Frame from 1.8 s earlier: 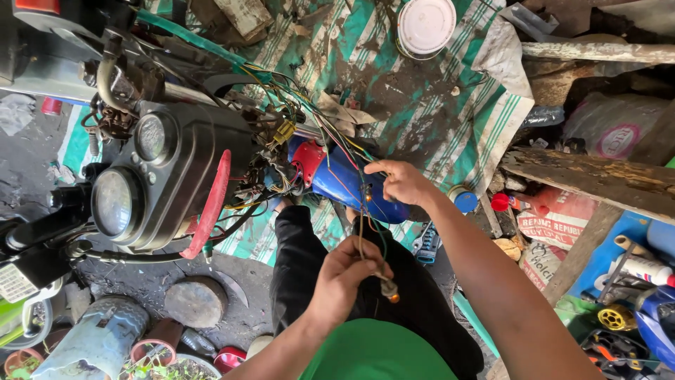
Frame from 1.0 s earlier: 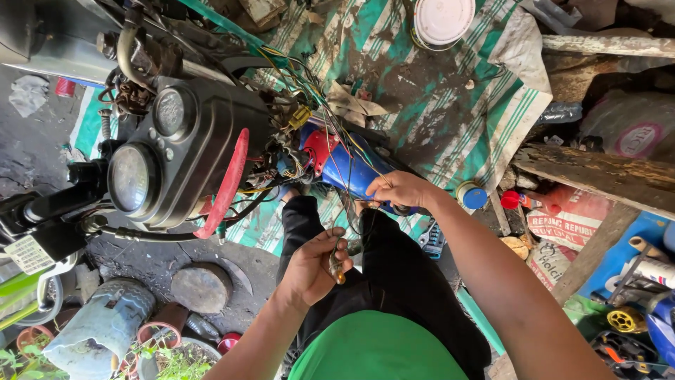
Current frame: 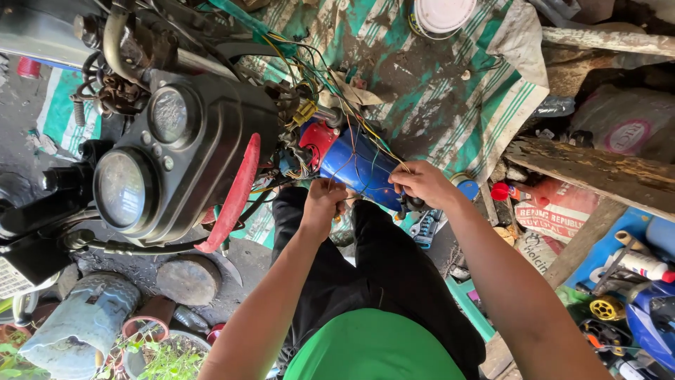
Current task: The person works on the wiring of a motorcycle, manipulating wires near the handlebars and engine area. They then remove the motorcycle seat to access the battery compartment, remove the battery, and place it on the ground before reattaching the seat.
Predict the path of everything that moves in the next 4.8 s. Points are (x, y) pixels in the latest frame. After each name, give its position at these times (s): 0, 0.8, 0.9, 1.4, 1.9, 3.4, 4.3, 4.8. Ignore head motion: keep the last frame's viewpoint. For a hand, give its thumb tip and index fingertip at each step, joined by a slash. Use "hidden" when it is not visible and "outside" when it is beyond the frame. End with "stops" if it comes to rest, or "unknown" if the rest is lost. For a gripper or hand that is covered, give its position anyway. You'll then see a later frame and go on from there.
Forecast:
bundle of colored wires: (356, 121) (365, 121) (366, 120) (365, 119) (369, 120) (375, 114) stops
amber bulb in small metal socket: (339, 213) (335, 191) (337, 190) (348, 182) (352, 178) (348, 196) hidden hidden
amber bulb in black socket: (402, 209) (414, 203) (416, 202) hidden hidden (430, 186) (422, 210) (421, 213)
left hand: (346, 191)/(336, 184) (348, 188)/(340, 180) (352, 191)/(346, 180) (360, 189)/(362, 173) (360, 184)/(362, 163) (358, 198)/(354, 194) (337, 194)/(351, 197) (335, 196)/(351, 204)
right hand: (394, 174)/(388, 182) (411, 157)/(392, 186) (405, 167)/(394, 183) (405, 177)/(401, 171) (410, 172)/(407, 167) (424, 161)/(423, 158) (417, 174)/(416, 175) (418, 175)/(417, 176)

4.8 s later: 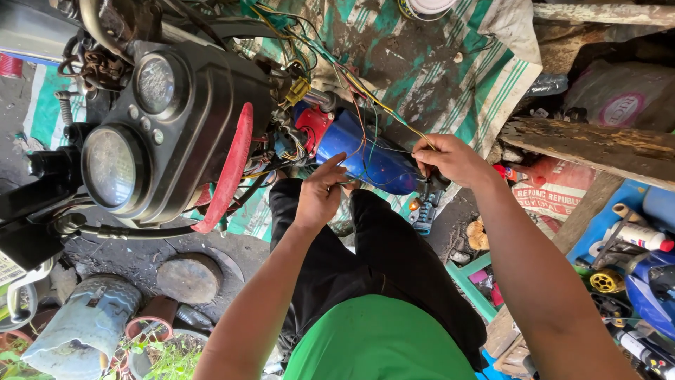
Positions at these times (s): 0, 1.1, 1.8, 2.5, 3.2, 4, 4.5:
amber bulb in small metal socket: hidden (323, 210) (324, 213) (324, 216) (321, 211) (313, 227) (324, 223)
amber bulb in black socket: (421, 194) (418, 199) (419, 198) (419, 195) (420, 197) (427, 208) (428, 208)
left hand: (333, 181)/(350, 188) (327, 188)/(332, 187) (322, 180)/(324, 196) (316, 179)/(315, 202) (312, 174)/(319, 198) (328, 196)/(330, 203) (329, 196)/(341, 188)

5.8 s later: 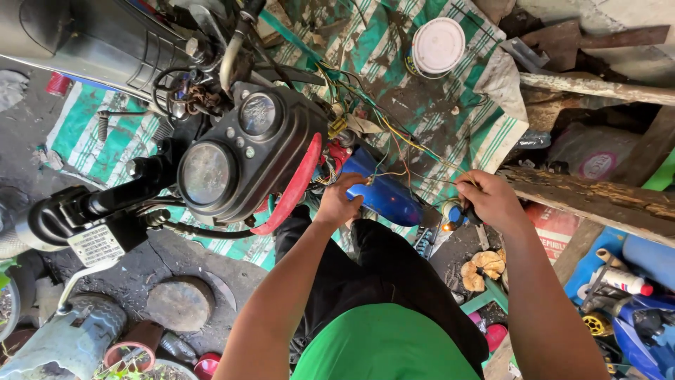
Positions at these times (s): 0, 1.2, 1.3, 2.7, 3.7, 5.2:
bundle of colored wires: (399, 134) (401, 115) (406, 123) (416, 125) (412, 133) (410, 117)
amber bulb in black socket: (452, 223) (475, 211) (473, 215) (492, 207) (495, 209) (488, 204)
left hand: (360, 199)/(367, 181) (160, 99)/(168, 85) (201, 159)/(213, 140) (321, 136)/(332, 124) (357, 120)/(330, 124) (318, 165)/(328, 169)
right hand: (461, 186)/(457, 187) (484, 179)/(481, 179) (483, 182)/(479, 182) (498, 171)/(494, 171) (495, 171)/(491, 171) (497, 164)/(493, 164)

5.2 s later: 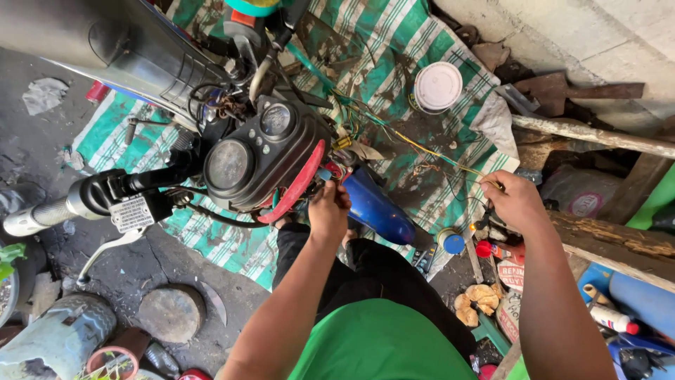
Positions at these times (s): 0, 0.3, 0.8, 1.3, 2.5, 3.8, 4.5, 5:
bundle of colored wires: (411, 141) (416, 141) stops

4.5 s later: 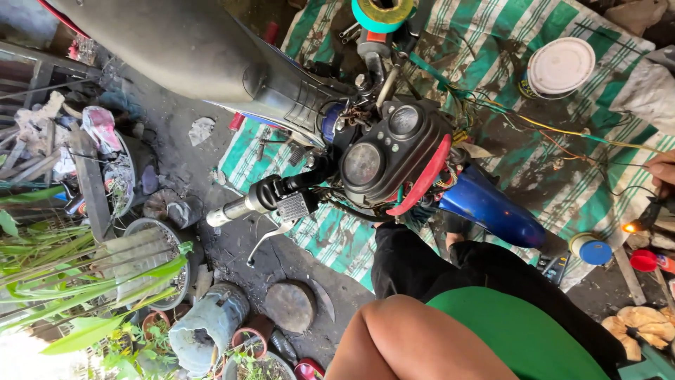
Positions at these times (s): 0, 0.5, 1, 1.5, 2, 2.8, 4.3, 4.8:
bundle of colored wires: (554, 130) (547, 129) (534, 127) (531, 123) (500, 125) (455, 132) (427, 140) (425, 139)
amber bulb in black socket: (641, 222) (635, 219) (616, 186) (617, 178) (554, 147) (506, 136) (474, 127) (473, 122)
right hand: (646, 159)/(641, 160) (641, 166)/(636, 166) (618, 152)/(613, 154) (611, 150)/(611, 147) (563, 133)/(558, 141) (505, 135)/(502, 137) (477, 132)/(472, 127) (479, 129)/(470, 123)

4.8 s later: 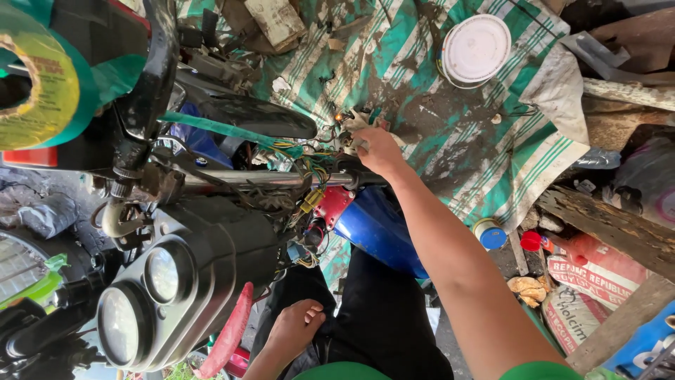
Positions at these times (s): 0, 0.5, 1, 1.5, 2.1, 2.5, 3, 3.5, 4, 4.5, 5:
left hand: (321, 315)/(322, 310) (295, 322)/(296, 315) (221, 322)/(224, 316) (91, 360)/(100, 353) outside outside outside outside outside outside outside
right hand: (360, 148)/(351, 137) (414, 175)/(413, 168) (395, 290)/(397, 294) (265, 334)/(274, 332) unknown

